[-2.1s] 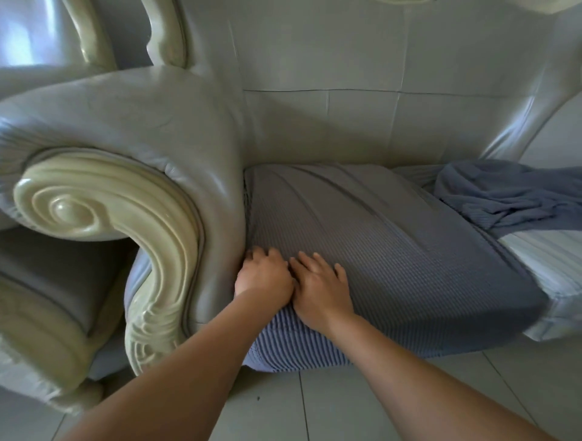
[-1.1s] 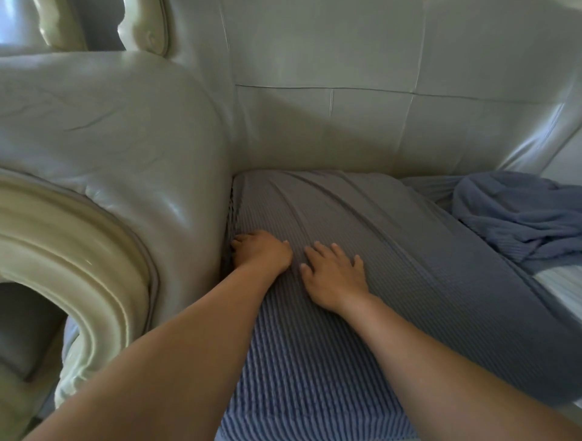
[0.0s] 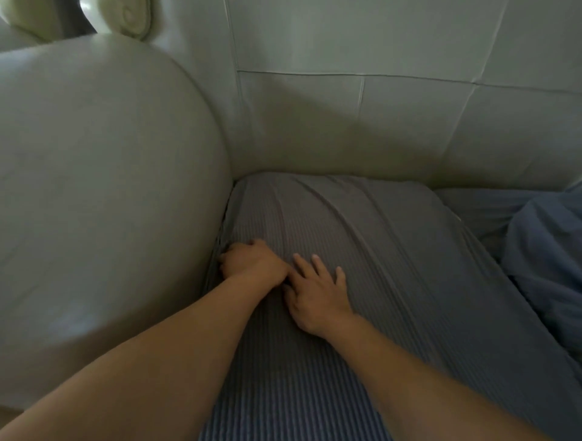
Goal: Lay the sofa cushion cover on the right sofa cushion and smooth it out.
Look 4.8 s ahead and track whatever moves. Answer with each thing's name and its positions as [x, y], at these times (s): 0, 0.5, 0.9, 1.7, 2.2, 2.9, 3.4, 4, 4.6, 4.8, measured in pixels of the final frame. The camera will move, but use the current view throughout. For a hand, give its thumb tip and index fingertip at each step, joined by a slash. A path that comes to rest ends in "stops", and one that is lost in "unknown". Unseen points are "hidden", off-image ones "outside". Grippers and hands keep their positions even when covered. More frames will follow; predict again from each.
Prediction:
grey ribbed cushion cover: [364, 318] [369, 275] [359, 258] [339, 233] [327, 223] [328, 221] [335, 236] [338, 243] [343, 243] [339, 246]
left hand: [284, 263]/[250, 245] [281, 259]/[229, 238] [269, 238]/[246, 236] [257, 219]/[227, 223] [250, 222]/[239, 230] [262, 221]/[240, 232] [266, 260]/[225, 251] [266, 279]/[223, 272] [264, 283]/[235, 271] [286, 279]/[238, 288]
right hand: [282, 283]/[280, 259] [282, 287]/[279, 253] [279, 242]/[286, 218] [256, 229]/[245, 201] [230, 199]/[229, 187] [228, 219]/[224, 218] [229, 228]/[221, 225] [225, 252]/[214, 244] [227, 270]/[204, 275] [233, 250]/[222, 243]

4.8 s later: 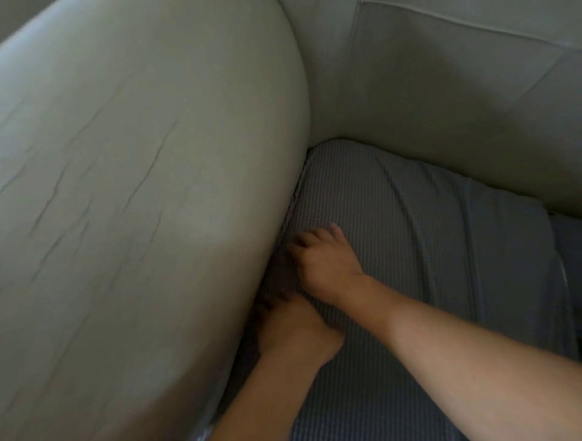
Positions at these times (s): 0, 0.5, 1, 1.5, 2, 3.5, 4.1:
grey ribbed cushion cover: [409, 309] [402, 295] [409, 292] [416, 274] [412, 255] [430, 261] [431, 257]
left hand: [340, 327]/[291, 299] [364, 277]/[350, 227] [423, 266]/[429, 226] [452, 265]/[459, 220] [480, 255]/[484, 217] [528, 222]/[521, 197] [530, 214]/[511, 192]
right hand: [296, 265]/[285, 246] [401, 251]/[401, 229] [438, 255]/[432, 226] [469, 253]/[466, 221] [489, 250]/[493, 223] [567, 223]/[571, 226] [549, 214]/[544, 219]

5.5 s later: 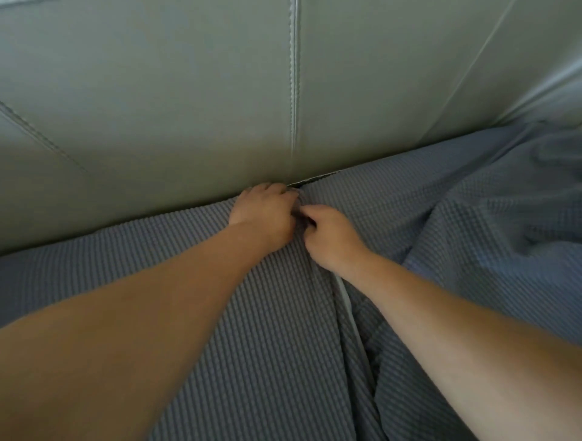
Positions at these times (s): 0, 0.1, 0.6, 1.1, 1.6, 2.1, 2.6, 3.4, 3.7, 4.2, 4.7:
grey ribbed cushion cover: [209, 350] [203, 361] [196, 378] [207, 376] [199, 356] [196, 341] [198, 336] [194, 350] [191, 342] [178, 390] [157, 427]
left hand: [300, 214]/[294, 199] [304, 235]/[299, 228] [318, 271]/[329, 244] [327, 279]/[326, 269] [326, 282]/[320, 277] [327, 284]/[322, 277] [310, 231]/[314, 211] [322, 281]/[322, 272] [335, 307]/[335, 291] [336, 353]/[355, 315] outside/[358, 364]
right hand: [306, 222]/[293, 212] [316, 236]/[302, 235] [299, 279]/[306, 245] [320, 298]/[312, 271] [318, 297]/[308, 288] [317, 297]/[304, 295] [300, 252]/[302, 227] [322, 284]/[313, 291] [330, 307]/[318, 302] [325, 342]/[327, 318] [358, 426]/[358, 366]

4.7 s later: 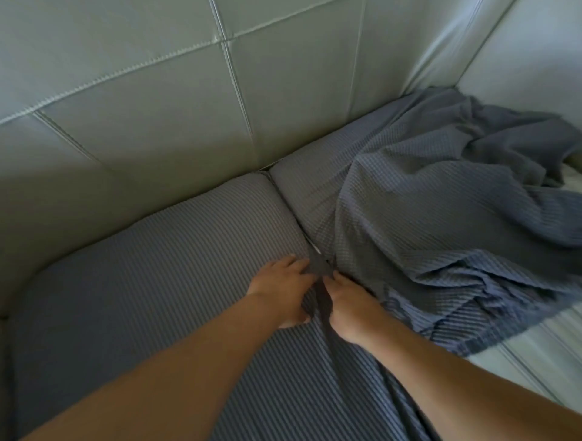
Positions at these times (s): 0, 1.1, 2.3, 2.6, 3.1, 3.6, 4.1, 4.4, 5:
grey ribbed cushion cover: [200, 323] [205, 330] [215, 339] [212, 342] [208, 339] [203, 335] [207, 332] [212, 331] [189, 372]
left hand: [315, 316]/[321, 268] [324, 277]/[322, 273] [363, 336]/[362, 333] [369, 352]/[378, 348] [385, 376]/[392, 368] [391, 382]/[385, 360] [394, 399]/[388, 374] [399, 397]/[385, 377] [385, 359]/[376, 351]
right hand: [325, 301]/[323, 272] [328, 298]/[321, 282] [379, 358]/[377, 357] [392, 369]/[396, 373] [404, 382]/[394, 379] [396, 419]/[392, 371] [413, 429]/outside [412, 427]/[403, 423] [407, 416]/[407, 436]

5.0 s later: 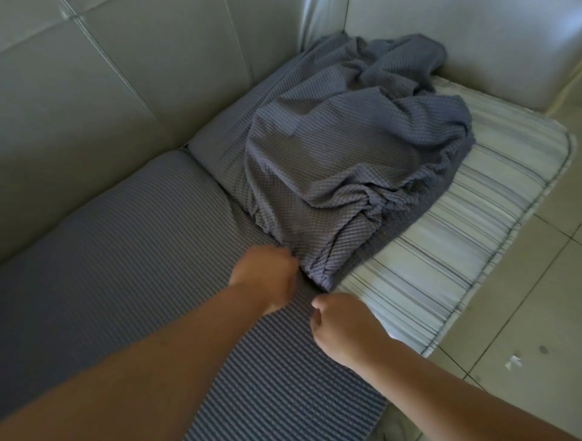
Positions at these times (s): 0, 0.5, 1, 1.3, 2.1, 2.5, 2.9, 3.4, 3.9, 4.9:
grey ribbed cushion cover: [341, 155] [336, 157] [334, 146] [335, 153] [340, 179] [345, 191] [342, 194] [338, 194] [346, 191] [346, 203]
left hand: [296, 269]/[294, 268] [316, 273]/[304, 272] [348, 260]/[342, 256] [374, 263]/[372, 280] [382, 330]/[393, 321] [393, 371]/[401, 364] [397, 377]/[399, 381] [401, 372]/[387, 364] [431, 372]/[431, 381] [497, 265]/[483, 250]
right hand: [316, 306]/[317, 320] [330, 268]/[329, 276] [347, 253]/[350, 253] [373, 255]/[378, 254] [415, 324]/[405, 322] [429, 368]/[415, 359] [456, 360]/[457, 367] [437, 353]/[439, 354] [456, 309]/[476, 322] [517, 267]/[520, 280]

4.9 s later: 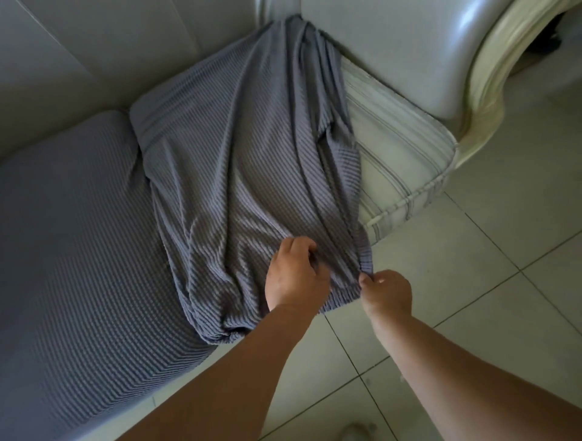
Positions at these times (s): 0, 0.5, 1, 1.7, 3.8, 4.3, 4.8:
grey ribbed cushion cover: [250, 182] [252, 171] [257, 142] [273, 136] [331, 111] [330, 115] [323, 122]
left hand: [318, 259]/[314, 243] [349, 242]/[351, 246] [376, 188]/[363, 192] [422, 174]/[415, 181] [464, 152]/[458, 155] [464, 160]/[452, 163] [463, 165]/[458, 164]
right hand: [364, 270]/[364, 283] [350, 217]/[356, 228] [367, 166]/[386, 172] [415, 144]/[414, 147] [445, 187]/[457, 183] [451, 185]/[449, 188] [430, 190]/[438, 188]

